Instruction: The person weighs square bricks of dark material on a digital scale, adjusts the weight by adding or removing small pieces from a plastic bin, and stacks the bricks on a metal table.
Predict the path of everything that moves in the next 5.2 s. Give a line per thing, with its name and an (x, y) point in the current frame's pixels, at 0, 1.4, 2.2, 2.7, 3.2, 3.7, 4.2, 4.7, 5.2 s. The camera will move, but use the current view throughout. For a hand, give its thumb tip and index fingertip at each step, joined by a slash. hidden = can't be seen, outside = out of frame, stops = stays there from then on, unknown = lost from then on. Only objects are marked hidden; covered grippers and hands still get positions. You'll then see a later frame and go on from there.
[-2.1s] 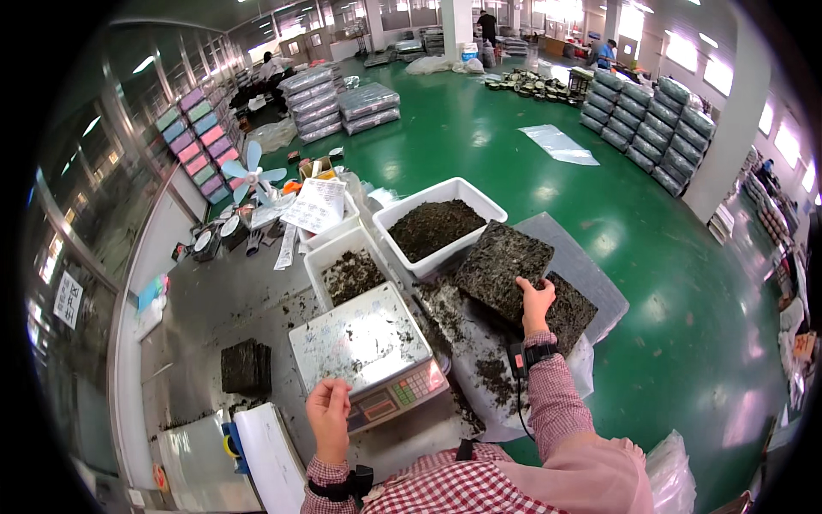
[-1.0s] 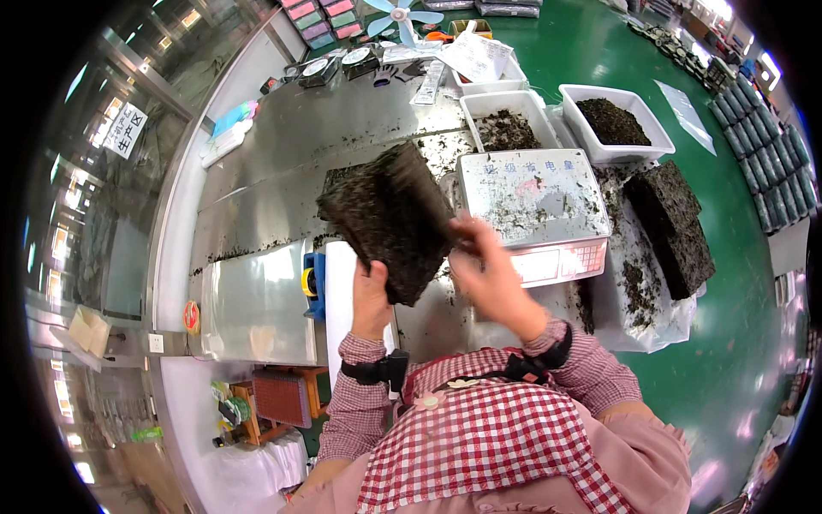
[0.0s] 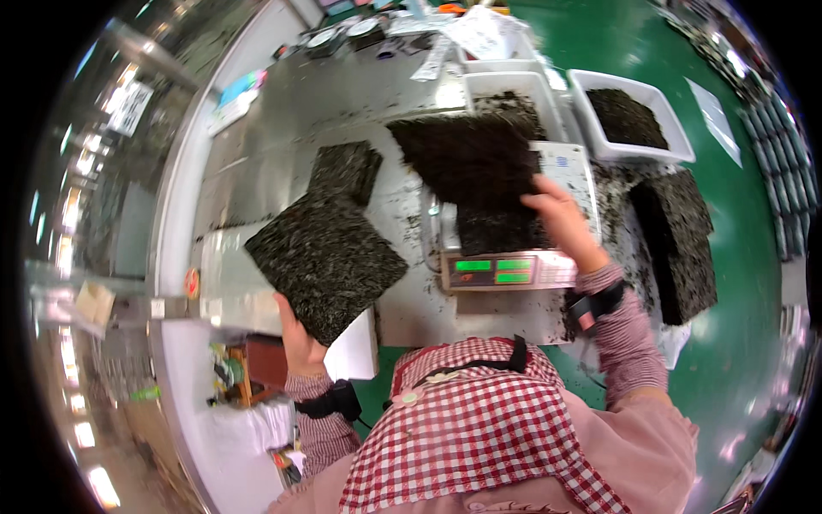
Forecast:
stack of dark square sheets: (324, 263) (487, 220) (466, 197) stops
dark square sheet: hidden hidden (686, 207) (703, 177) (581, 206) stops
dark square sheet: hidden hidden hidden hidden hidden (672, 202) (691, 186) (497, 184) (471, 195)
left hand: (280, 292)/(311, 269) (426, 238)/(443, 212) (432, 260)/(391, 203) (386, 270)/(352, 248) (381, 271)/(351, 250) (373, 283)/(353, 262) (376, 281)/(357, 259) (375, 251)/(363, 232) (379, 238)/(385, 227)
right hand: (523, 207)/(511, 186) (563, 222)/(556, 200) (682, 216)/(696, 244) (688, 219)/(700, 221) (621, 207)/(640, 198) (675, 220)/(689, 238) (694, 222)/(703, 222) (545, 190)/(563, 166) (534, 191)/(546, 181)

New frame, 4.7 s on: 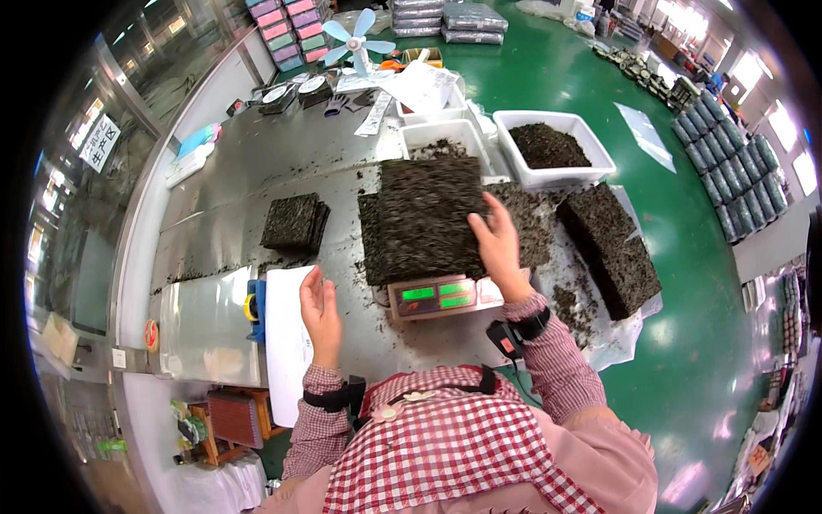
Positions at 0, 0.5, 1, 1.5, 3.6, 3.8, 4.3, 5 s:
stack of dark square sheets: (375, 244) (375, 244) (394, 212) (389, 237) (402, 234) (405, 230) (410, 231) (408, 219)
dark square sheet: (432, 216) (410, 230) hidden hidden hidden hidden hidden hidden
thin dark sheet piece: hidden hidden hidden hidden (336, 304) (373, 320) stops
left hand: (328, 283)/(317, 268) (332, 272)/(337, 264) (364, 244)/(350, 236) (340, 242)/(348, 232) (318, 284)/(296, 282) (387, 246)/(371, 231) (421, 250)/(411, 224) (410, 236)/(398, 233)
right hand: (474, 215)/(488, 193) (465, 220)/(476, 210) (446, 226)/(453, 204) (428, 239)/(423, 224) (426, 237)/(450, 216) (430, 228)/(449, 213) (430, 203)/(432, 202) (432, 229)/(439, 214)

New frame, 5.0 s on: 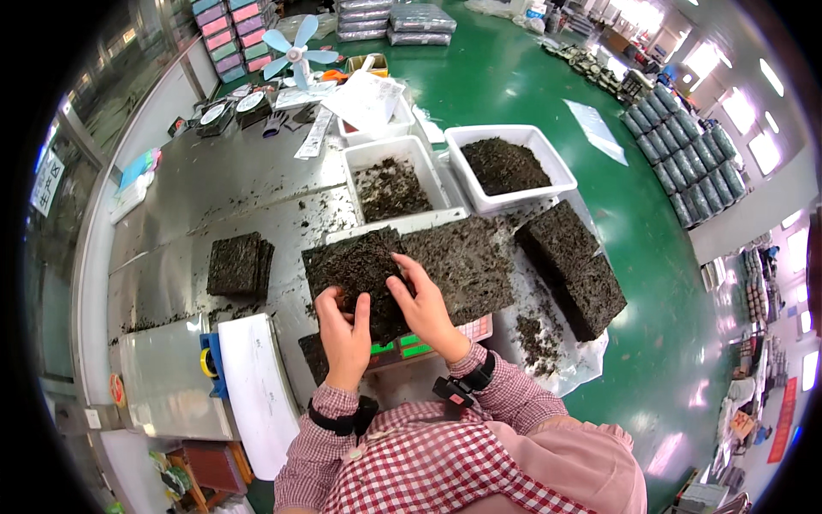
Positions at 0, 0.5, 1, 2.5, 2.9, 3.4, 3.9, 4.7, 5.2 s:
stack of dark square sheets: (360, 276) (375, 287) (362, 283) (364, 283) (380, 273) (335, 247) (300, 257) (271, 266) (270, 259)
stack of dark square sheets: (590, 298) (590, 298) (590, 298) (590, 298) (590, 298) (590, 298) (590, 298) (590, 304) (585, 316)
left hand: (364, 297)/(350, 291) (335, 288)/(339, 295) (297, 272)/(282, 265) (351, 311)/(320, 274) (367, 327)/(304, 264) (318, 286)/(283, 247) (278, 264)/(291, 268) (257, 286)/(248, 277) (315, 298)/(303, 283)
right hand: (387, 285)/(393, 265) (404, 261)/(410, 277) (408, 249)/(431, 231) (402, 286)/(420, 239) (405, 322)/(415, 255) (361, 290)/(361, 227) (315, 223)/(323, 190) (604, 316)/(606, 333) (596, 339)/(587, 334)

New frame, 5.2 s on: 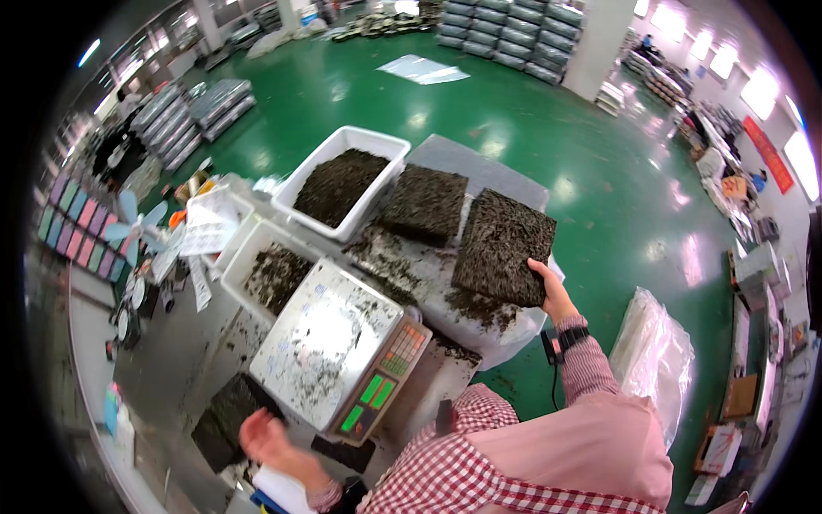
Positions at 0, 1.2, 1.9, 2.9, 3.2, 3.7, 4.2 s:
stack of dark square sheets: (503, 247) (270, 468) (275, 466) (291, 487) (292, 491) (282, 486) (309, 491)
left hand: (273, 424)/(257, 420) (296, 484)/(271, 472) outside/(282, 489) outside/(289, 509) outside outside/(295, 498) outside/(308, 503)
right hand: (526, 261)/(516, 261) (316, 468)/(287, 443) (350, 479)/(299, 462) (363, 382)/(336, 366) (344, 373)/(349, 389) (306, 501)/(283, 482) (260, 455)/(252, 451)

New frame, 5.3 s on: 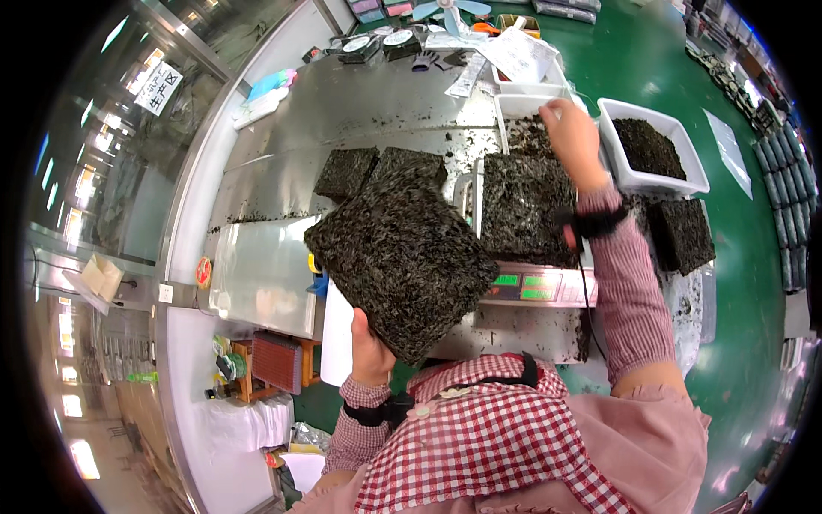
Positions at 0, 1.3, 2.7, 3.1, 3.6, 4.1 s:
stack of dark square sheets: (401, 263) (384, 241) (347, 254) (374, 234) (511, 201) (523, 210)
dark square sheet: hidden hidden hidden hidden (365, 262) (381, 302)
left hand: (354, 309)/(379, 280) (371, 296)/(377, 266) (304, 293)/(325, 269) (353, 290)/(365, 256) (326, 287)/(325, 280) (357, 281)/(344, 277)
right hand: (528, 108)/(538, 110) (409, 326)/(420, 249) (586, 197)/(558, 190) (451, 292)/(455, 229) (560, 217)/(571, 195) (607, 219)/(620, 212)

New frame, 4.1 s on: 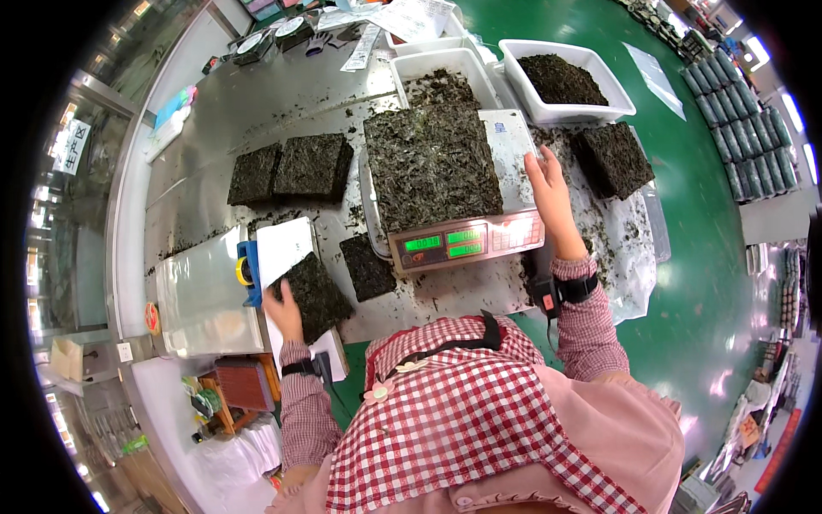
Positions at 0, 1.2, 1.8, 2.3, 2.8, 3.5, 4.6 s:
stack of dark square sheets: (432, 167) (421, 163) (426, 142) (416, 168) stops
thin dark sheet piece: (367, 266) (367, 266) (367, 266) (367, 266) (367, 266) (383, 275) hidden
dark square sheet: (312, 298) (291, 292) stops
left hand: (287, 282)/(275, 282) (398, 233)/(381, 163) (408, 190)/(382, 144) (322, 241)/(311, 248) (356, 283)/(337, 274) (383, 279)/(352, 282) (360, 182)/(326, 166)
right hand: (524, 157)/(539, 148) (469, 205)/(489, 129) (461, 179)/(464, 149) (483, 161)/(502, 148) (482, 162)/(507, 150) (513, 151)/(522, 137) (566, 171)/(575, 159)

